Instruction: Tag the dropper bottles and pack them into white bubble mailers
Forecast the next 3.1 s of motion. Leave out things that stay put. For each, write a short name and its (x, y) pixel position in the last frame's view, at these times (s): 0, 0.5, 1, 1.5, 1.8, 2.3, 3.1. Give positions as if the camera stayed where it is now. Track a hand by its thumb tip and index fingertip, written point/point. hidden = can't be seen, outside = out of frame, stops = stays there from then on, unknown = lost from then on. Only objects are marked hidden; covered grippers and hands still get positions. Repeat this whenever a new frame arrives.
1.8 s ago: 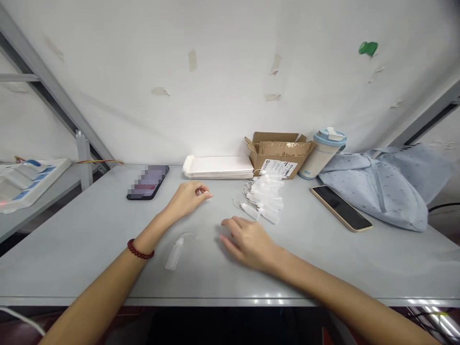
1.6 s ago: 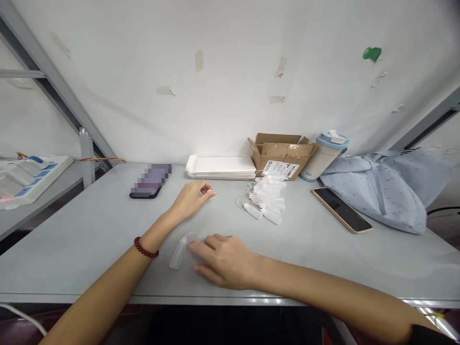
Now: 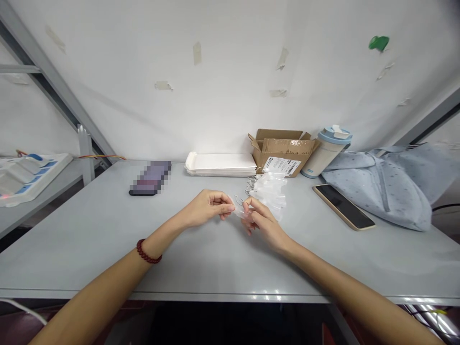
left hand: (236, 207)/(233, 212) (237, 209)/(236, 204) (238, 210)/(240, 209) (239, 209)/(239, 206) (240, 205)/(233, 216) (237, 199)/(229, 213) (235, 197)/(230, 212)
right hand: (247, 217)/(249, 214) (246, 213)/(249, 209) (247, 213)/(249, 209) (248, 212)/(250, 208) (247, 211)/(249, 208) (244, 208)/(244, 205) (244, 207)/(238, 200)

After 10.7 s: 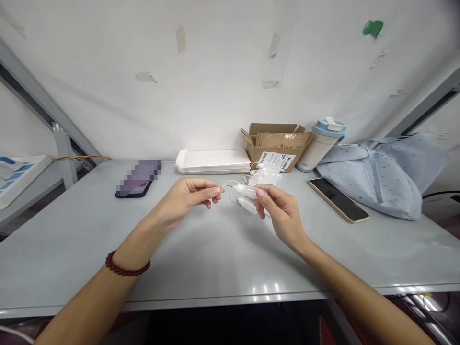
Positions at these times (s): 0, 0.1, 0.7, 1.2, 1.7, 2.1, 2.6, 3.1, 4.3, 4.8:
small translucent dropper bottle: (248, 192) (247, 193) (244, 196) (241, 199) (240, 197) (239, 197) (198, 178) stops
left hand: (221, 191)/(223, 196) (221, 188)/(222, 194) (223, 189)/(224, 195) (227, 191)/(226, 198) (223, 185)/(225, 196) (223, 187)/(220, 197) (189, 173)/(188, 179) (182, 175)/(185, 172) (223, 202)/(225, 205) (226, 198)/(225, 203)
right hand: (258, 192)/(249, 195) (256, 193)/(248, 197) (255, 195)/(247, 199) (247, 200)/(241, 197) (248, 198)/(241, 197) (243, 199)/(239, 196) (246, 203)/(241, 203) (246, 210)/(241, 201) (246, 196)/(242, 201) (247, 192)/(244, 203)

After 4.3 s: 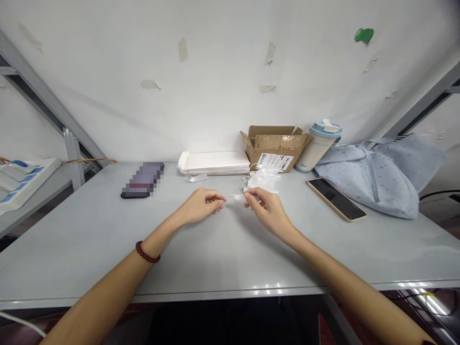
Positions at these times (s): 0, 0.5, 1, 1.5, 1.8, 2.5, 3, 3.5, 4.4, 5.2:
small translucent dropper bottle: (241, 197) (242, 198) (241, 199) (242, 199) (241, 200) (240, 203) (240, 204) (241, 201) (240, 198) (211, 197)
left hand: (224, 202)/(226, 205) (227, 198)/(226, 203) (227, 200)/(226, 205) (228, 200)/(226, 206) (228, 201)/(227, 206) (231, 205)/(228, 211) (232, 207)/(230, 215) (227, 195)/(230, 206) (228, 197)/(225, 205) (202, 199)/(192, 207)
right hand: (246, 196)/(242, 201) (246, 192)/(244, 202) (246, 193)/(243, 204) (245, 193)/(243, 204) (245, 195)/(241, 204) (244, 197)/(242, 209) (244, 199)/(243, 212) (245, 193)/(243, 205) (245, 190)/(247, 204) (248, 191)/(247, 195)

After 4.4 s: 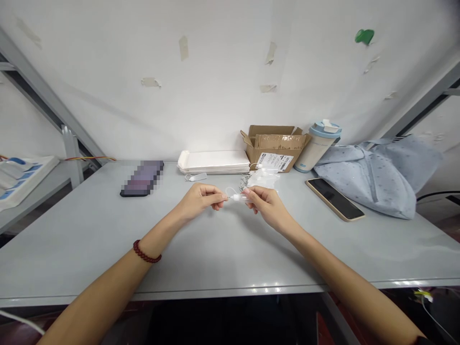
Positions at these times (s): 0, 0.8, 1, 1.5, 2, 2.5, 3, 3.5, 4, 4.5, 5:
small translucent dropper bottle: (240, 196) (211, 196) (197, 182) stops
small translucent dropper bottle: hidden hidden hidden hidden (262, 202) (262, 205) (259, 209) (251, 203) (241, 203) (245, 202) (245, 203)
small translucent dropper bottle: hidden hidden hidden hidden hidden hidden (260, 211) (248, 209) stops
left hand: (228, 196)/(224, 204) (201, 198)/(192, 206) (188, 188)/(180, 195) (187, 181)/(186, 181) (182, 184)/(185, 178) (190, 185)/(194, 179) (194, 187)/(199, 182) (228, 202)/(230, 204) (231, 202)/(233, 205) (229, 198)/(227, 208) (232, 202)/(230, 210)
right hand: (245, 189)/(247, 203) (248, 190)/(247, 194) (252, 188)/(250, 193) (249, 201)/(249, 200) (257, 203)/(261, 207) (263, 209)/(266, 209) (259, 213)/(265, 219) (248, 206)/(249, 213) (248, 198)/(242, 203) (245, 200)/(242, 203) (244, 200)/(241, 203)

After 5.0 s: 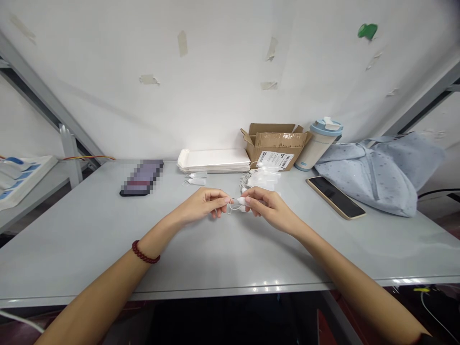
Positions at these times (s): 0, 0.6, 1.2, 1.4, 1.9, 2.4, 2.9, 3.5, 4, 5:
small translucent dropper bottle: (246, 201) (246, 202) (245, 202) (245, 202) (243, 206) (241, 209) (241, 204) (240, 208) (240, 208) (196, 184)
left hand: (233, 200)/(230, 209) (232, 201)/(231, 210) (232, 200)/(230, 209) (231, 201)/(229, 211) (233, 207)/(231, 215) (233, 210)/(231, 219) (232, 209)/(235, 208) (232, 209)/(232, 216) (233, 208)/(231, 214) (188, 187)/(186, 189)
right hand: (245, 198)/(241, 202) (246, 199)/(242, 203) (245, 199)/(241, 204) (245, 200)/(242, 205) (242, 204)/(238, 209) (240, 208)/(237, 213) (241, 203)/(237, 206) (239, 209)/(235, 211) (239, 208)/(234, 209) (249, 212)/(243, 206)

